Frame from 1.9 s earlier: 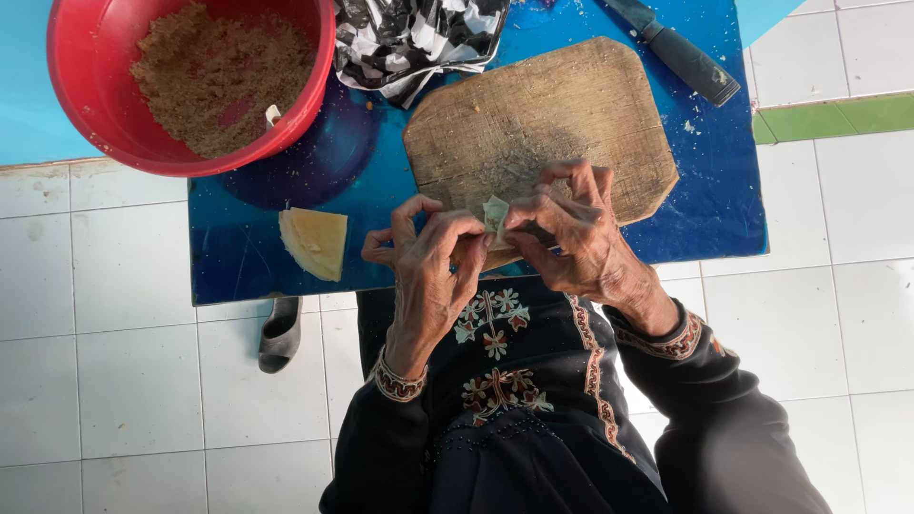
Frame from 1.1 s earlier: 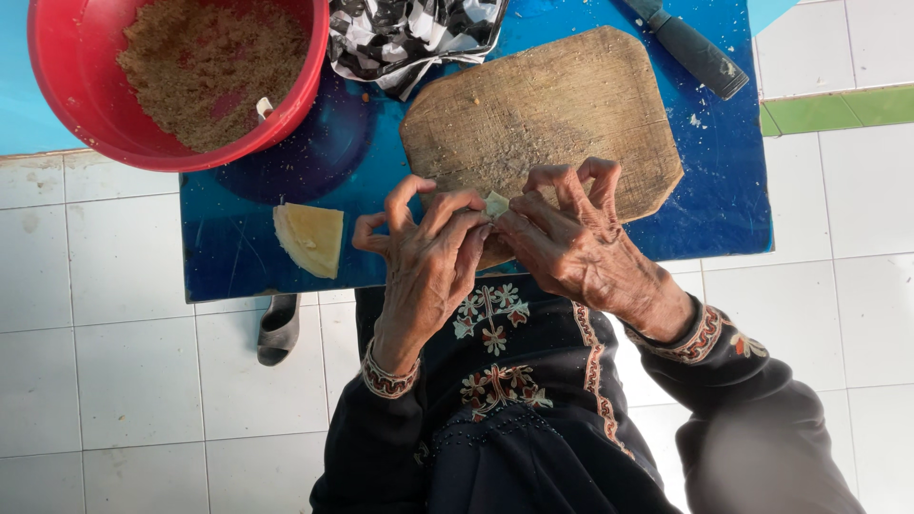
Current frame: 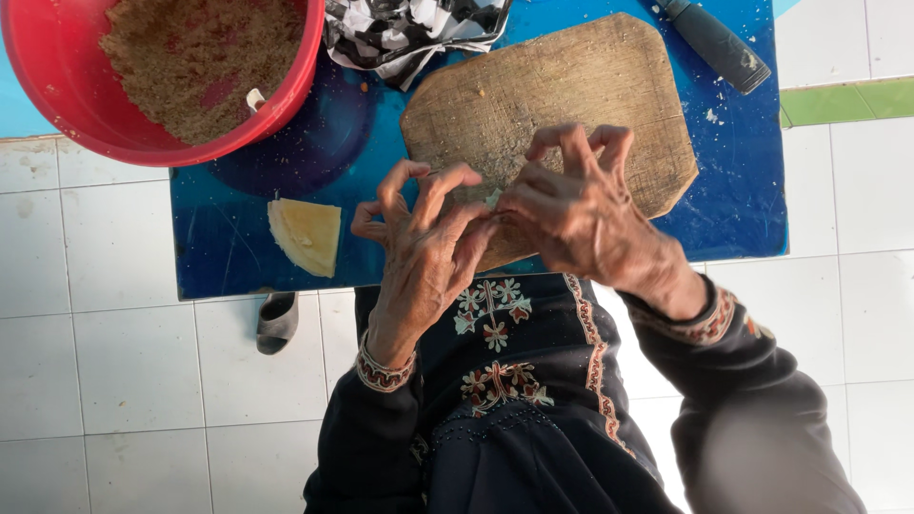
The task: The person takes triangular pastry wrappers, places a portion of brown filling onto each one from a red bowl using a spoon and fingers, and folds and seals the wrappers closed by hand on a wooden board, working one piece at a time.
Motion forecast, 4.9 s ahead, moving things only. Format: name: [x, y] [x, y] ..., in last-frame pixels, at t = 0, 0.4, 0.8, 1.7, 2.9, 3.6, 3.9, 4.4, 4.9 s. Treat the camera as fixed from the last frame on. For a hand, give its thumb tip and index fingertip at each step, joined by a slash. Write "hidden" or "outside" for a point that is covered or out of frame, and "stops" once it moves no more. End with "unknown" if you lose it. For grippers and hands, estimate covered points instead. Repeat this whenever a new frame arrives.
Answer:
pale pastry wrapper folded into a small roll: [494, 201] [494, 209] [497, 199] [490, 193] [513, 254] [503, 311] [506, 313] [525, 295] [508, 216]
left hand: [489, 235]/[487, 216] [491, 221]/[488, 210] [484, 227]/[486, 209] [467, 213]/[460, 168] [463, 309]/[431, 272] [508, 326]/[496, 306] [502, 325]/[487, 306] [522, 309]/[513, 290] [491, 238]/[499, 208]
right hand: [503, 226]/[498, 199] [512, 218]/[506, 200] [518, 229]/[509, 194] [510, 223]/[508, 185] [518, 278]/[513, 243] [504, 324]/[509, 302] [509, 336]/[521, 297] [537, 301]/[541, 291] [519, 209]/[525, 198]

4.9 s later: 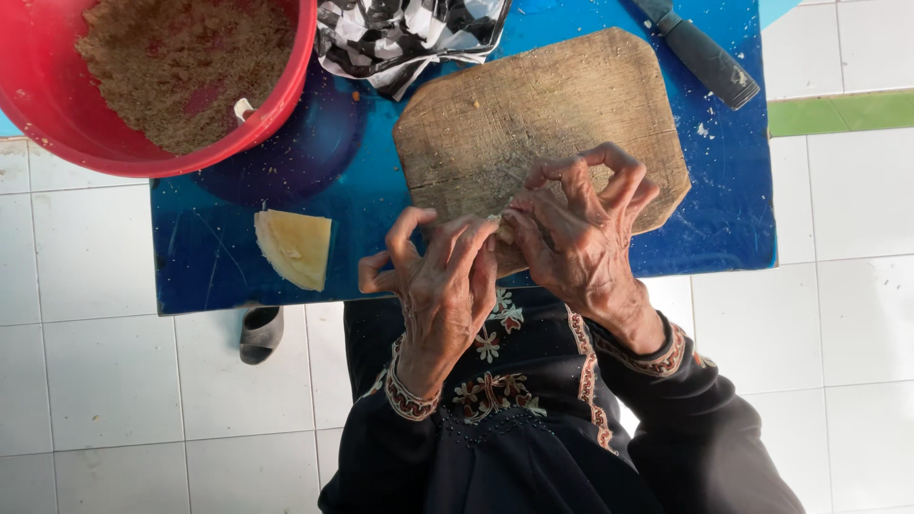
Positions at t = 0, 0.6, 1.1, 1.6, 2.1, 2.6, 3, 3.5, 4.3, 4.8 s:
pale pastry wrapper folded into a small roll: [501, 227] [501, 221] [498, 221] [498, 220] [499, 216] [502, 219] [502, 218] [498, 206] [493, 198] [502, 192]
left hand: [484, 249]/[492, 220] [483, 242]/[489, 220] [477, 240]/[483, 222] [477, 251]/[489, 226] [486, 237]/[489, 218] [489, 231]/[491, 220] [484, 232]/[491, 209] [483, 228]/[493, 206] [441, 253]/[423, 211] [342, 347]/[310, 325]
right hand: [511, 219]/[518, 209] [509, 256]/[516, 228] [507, 242]/[512, 223] [515, 244]/[514, 225] [503, 244]/[513, 222] [509, 226]/[522, 207] [504, 226]/[513, 207] [510, 219]/[512, 201] [515, 224]/[513, 182] [514, 216]/[516, 179]

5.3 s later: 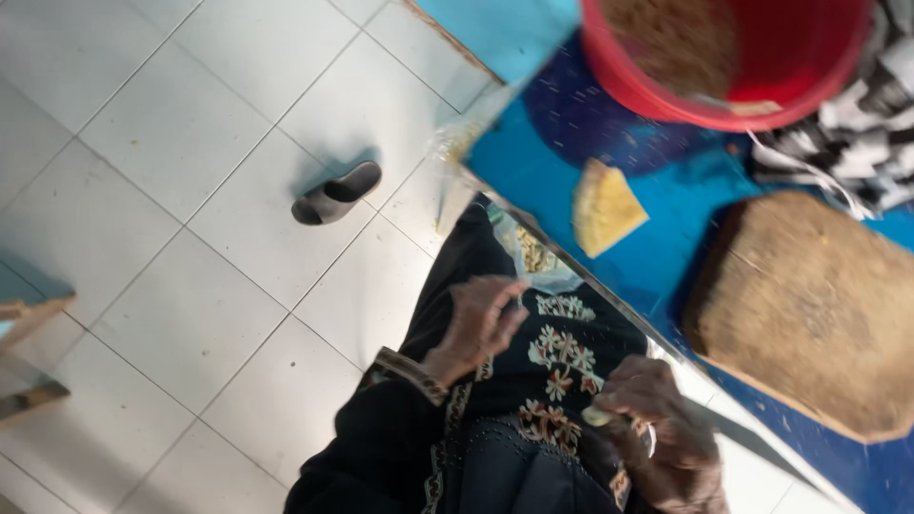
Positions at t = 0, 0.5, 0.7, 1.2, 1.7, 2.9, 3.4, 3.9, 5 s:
pale pastry wrapper folded into a small roll: [597, 415] [559, 338] [581, 279] [629, 147] hidden hidden hidden hidden hidden
pale triangular pastry wrapper: hidden hidden hidden hidden hidden [585, 212] [627, 245] [615, 314] [670, 357]
left hand: [529, 307]/[532, 284] [565, 334]/[566, 307] [567, 340]/[569, 317] [575, 361]/[574, 341] [565, 354]/[564, 336] [561, 244]/[570, 193] [562, 241]/[570, 196] [607, 312]/[611, 291] [648, 362]/[655, 328]
right hand: [600, 421]/[609, 399] [563, 342]/[558, 328] [570, 267]/[571, 259] [633, 128]/[636, 117] [580, 196]/[579, 184] [580, 236]/[601, 223] [663, 242]/[644, 232] [654, 317]/[654, 310] [680, 401]/[698, 390]

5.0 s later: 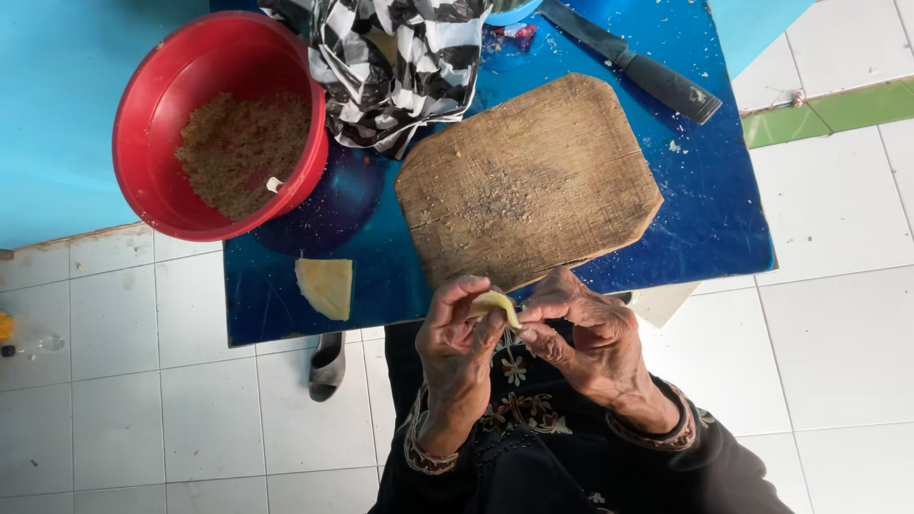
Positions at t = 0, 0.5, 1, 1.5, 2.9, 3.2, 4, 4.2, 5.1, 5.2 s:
pale triangular pastry wrapper: [496, 304] [512, 342] [507, 269] [508, 245] [521, 251] [515, 250] stops
left hand: [498, 317]/[483, 287] [525, 344]/[514, 329] [493, 289]/[472, 267] [484, 261]/[480, 247] [505, 285]/[492, 262] [505, 280]/[492, 259] stops
right hand: [516, 334]/[520, 314] [523, 345]/[543, 324] [515, 266]/[520, 245] [555, 160]/[547, 141] [549, 234]/[538, 209] [539, 260]/[523, 228] [564, 257]/[525, 236] [564, 247]/[528, 226] [539, 266]/[521, 240] [551, 263]/[527, 244]

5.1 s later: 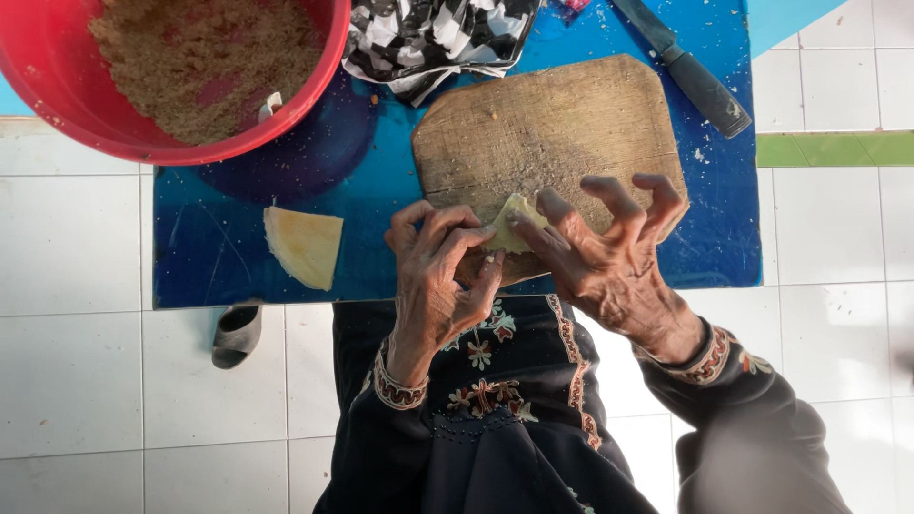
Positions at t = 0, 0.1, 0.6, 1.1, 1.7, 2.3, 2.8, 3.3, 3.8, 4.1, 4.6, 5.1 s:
pale triangular pastry wrapper: [514, 226] [512, 226] [513, 228] [516, 228] [511, 237] [523, 233] hidden hidden hidden hidden hidden [532, 218]
white plastic spoon: [270, 107] [270, 107] [270, 107] [270, 107] [270, 107] [270, 107] [262, 109] [256, 84] [298, 62] [279, 86] [305, 41] [362, 51]
left hand: [498, 258]/[487, 236] [498, 260]/[488, 237] [494, 261]/[486, 240] [495, 260]/[487, 236] [486, 266]/[479, 245] [500, 266]/[489, 242] [521, 244]/[512, 223] [532, 248]/[523, 236] [528, 243]/[518, 220] [526, 244]/[515, 223] [521, 243]/[512, 221] [509, 250]/[500, 224]
right hand: [531, 253]/[522, 223] [544, 250]/[527, 228] [540, 245]/[523, 228] [554, 229]/[530, 199] outside [590, 9]/outside [304, 87]/[272, 90] [292, 16]/[295, 41] [330, 10]/[321, 15] [312, 24]/[314, 46] outside [441, 12]/outside

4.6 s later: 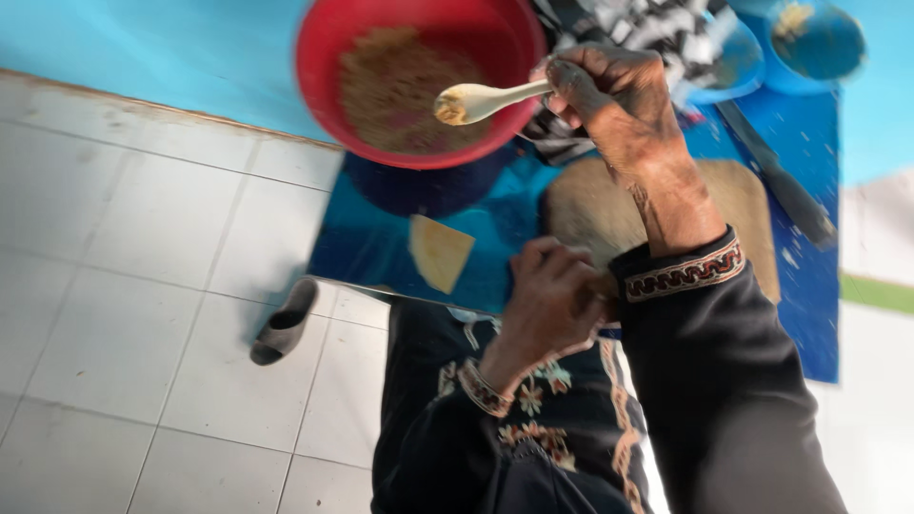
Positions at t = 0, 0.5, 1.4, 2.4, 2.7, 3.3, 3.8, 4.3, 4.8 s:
pale triangular pastry wrapper: hidden [616, 282] hidden [613, 289] [604, 286] [615, 284] [615, 288] [590, 286] [599, 285]
white plastic spoon: [488, 99] [545, 113] [399, 80] [654, 265] [648, 284] [626, 131] [458, 121] stops
left hand: [599, 303]/[598, 281] [587, 307]/[586, 280] [623, 344]/[614, 278] [584, 302]/[583, 278] [578, 302]/[573, 275] [578, 299]/[578, 273] [573, 305]/[575, 279] [553, 296]/[555, 291] [584, 298]/[587, 283]
right hand: [548, 68]/[533, 71] [608, 100]/[592, 72] [425, 56]/[413, 61] [717, 269]/[703, 263] [709, 300]/[704, 290] [707, 162]/[692, 148] [584, 229]/[547, 141] [622, 308]/[636, 293] [616, 311]/[624, 293]

